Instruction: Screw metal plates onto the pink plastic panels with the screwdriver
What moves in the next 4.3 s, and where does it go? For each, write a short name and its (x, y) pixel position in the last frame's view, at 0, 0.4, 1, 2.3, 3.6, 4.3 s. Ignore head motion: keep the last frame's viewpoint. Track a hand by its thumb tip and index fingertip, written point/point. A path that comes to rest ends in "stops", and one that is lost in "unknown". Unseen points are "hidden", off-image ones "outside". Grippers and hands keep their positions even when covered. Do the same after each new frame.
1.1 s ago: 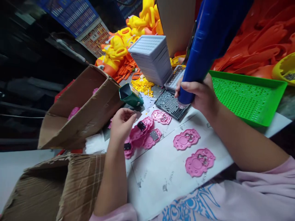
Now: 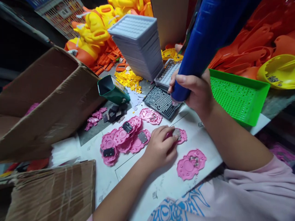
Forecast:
blue electric screwdriver: (210, 40) (202, 55) (197, 60) (195, 63) (185, 49) (181, 64)
pink plastic panel: (177, 137) (178, 136) (178, 135) (178, 135) (173, 133) (170, 131)
left hand: (175, 144)/(178, 139) (178, 143)/(179, 140) (179, 142)/(180, 138) (180, 141)/(181, 138) (177, 137)/(178, 136) (175, 135)/(176, 135)
right hand: (175, 77)/(180, 78) (174, 78)/(180, 77) (173, 78)/(181, 71) (171, 79)/(178, 73) (162, 84)/(167, 84) (168, 78)/(171, 83)

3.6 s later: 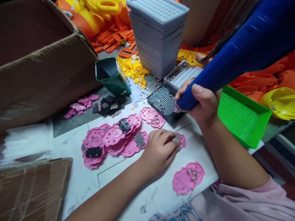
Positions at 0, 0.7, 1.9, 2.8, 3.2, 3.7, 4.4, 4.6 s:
blue electric screwdriver: (237, 52) (229, 70) (190, 99) (187, 104) (203, 100) (217, 70) (217, 70) (220, 72)
pink plastic panel: (177, 142) (175, 139) (171, 137) (172, 136) (173, 138) stops
grey metal plate: (177, 140) (175, 138) (171, 135) (171, 136) (172, 136) stops
left hand: (179, 147)/(179, 145) (177, 144)/(177, 143) (174, 140)/(174, 139) (174, 140)/(175, 139) (174, 143)/(176, 139) (176, 146)/(179, 142) (176, 145)/(176, 138) (173, 144)/(176, 137)
right hand: (190, 87)/(190, 88) (204, 82)/(199, 89) (188, 117)/(170, 83) (181, 127)/(167, 94) (210, 117)/(192, 88) (193, 85)/(190, 95) (192, 85)/(192, 91) (201, 85)/(198, 88)

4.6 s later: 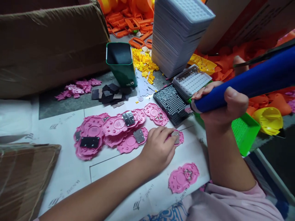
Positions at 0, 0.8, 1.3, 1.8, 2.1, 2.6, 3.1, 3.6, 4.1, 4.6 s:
blue electric screwdriver: (249, 81) (219, 108) (217, 107) (215, 108) (215, 115) (222, 124) (259, 83) (257, 77) (255, 74) (257, 79)
grey metal plate: (176, 137) (172, 132) (174, 136) (173, 136) (174, 136) (173, 136) (182, 146) (180, 145) (178, 145) (176, 142)
left hand: (174, 143)/(178, 136) (175, 141)/(175, 136) (172, 140)/(175, 135) (170, 140)/(175, 135) (174, 142)/(173, 135) (173, 141)/(173, 135) (180, 151)/(182, 141) (177, 150)/(184, 147) (181, 154)/(175, 139) (177, 150)/(172, 139)
right hand: (224, 90)/(219, 92) (226, 128)/(202, 86) (220, 133)/(194, 90) (218, 132)/(194, 91) (215, 139)/(193, 100) (210, 147)/(196, 127) (231, 92)/(222, 94) (217, 89)/(206, 95) (212, 91)/(208, 93) (232, 89)/(223, 90)

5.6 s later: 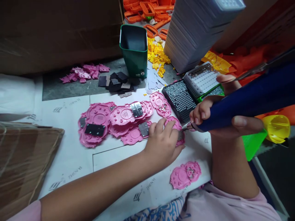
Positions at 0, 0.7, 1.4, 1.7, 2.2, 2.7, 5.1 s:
blue electric screwdriver: (249, 99) (258, 110) (279, 80) (279, 80) (280, 85) (264, 116) (246, 127)
pink plastic panel: (175, 131) (175, 130) (180, 138) (180, 139) (179, 134) (178, 132) (177, 131)
grey metal plate: (180, 135) (180, 138) (183, 143) (183, 143) (182, 139) (182, 141) (181, 142)
left hand: (182, 145)/(175, 132) (182, 143)/(177, 133) (184, 154)/(179, 140) (183, 154)/(179, 140) (184, 151)/(177, 135) stops
right hand: (242, 123)/(227, 78) (239, 139)/(224, 92) (246, 88)/(234, 92) (244, 88)/(229, 95) (258, 88)/(245, 93) (261, 143)/(237, 85) (253, 155)/(211, 135)

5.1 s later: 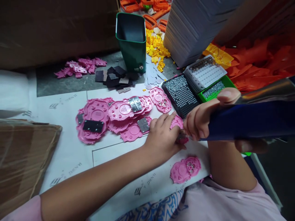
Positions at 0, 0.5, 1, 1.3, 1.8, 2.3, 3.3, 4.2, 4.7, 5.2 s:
blue electric screwdriver: (251, 120) (282, 114) outside outside hidden outside outside outside outside outside
pink plastic panel: (177, 127) (178, 128) (177, 127) (177, 131) (156, 136) (134, 132) (137, 143) (136, 133) stops
pink plastic panel: (160, 99) (160, 99) (160, 99) (160, 99) (160, 99) (160, 99) (160, 99) (160, 99) (160, 99) (167, 125)
grey metal plate: (181, 138) (181, 137) (180, 137) (180, 135) (158, 143) (135, 142) hidden (133, 141) stops
grey metal plate: hidden hidden hidden hidden hidden hidden hidden hidden (180, 135) (174, 124)
left hand: (183, 147)/(179, 130) (184, 146)/(180, 128) (183, 146)/(179, 129) (184, 147)/(176, 133) (159, 156)/(159, 142) (145, 146)/(146, 131) (157, 119)/(157, 109) (122, 71)/(124, 75) (179, 141)/(180, 135) (168, 127)/(177, 120)

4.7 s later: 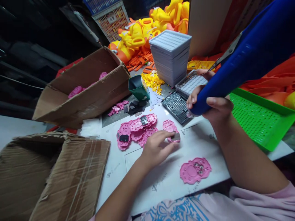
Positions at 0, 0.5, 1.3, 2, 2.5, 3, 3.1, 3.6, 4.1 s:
blue electric screwdriver: (244, 61) (245, 56) (245, 56) (241, 55) (231, 58) (218, 82) (211, 90) (184, 103) (184, 105)
pink plastic panel: (171, 130) (173, 132) (178, 133) stops
grey metal plate: (175, 136) (171, 129) (181, 139) (181, 138) stops
left hand: (176, 141)/(175, 136) (167, 132)/(173, 126) (180, 141)/(184, 140) stops
right hand: (206, 100)/(199, 72) (206, 100)/(202, 78) (203, 95)/(204, 88) (202, 82)/(207, 85) (198, 84)/(203, 83) (210, 84)/(207, 91) (208, 88)/(203, 94) (206, 105)/(179, 89) (187, 119)/(173, 96)

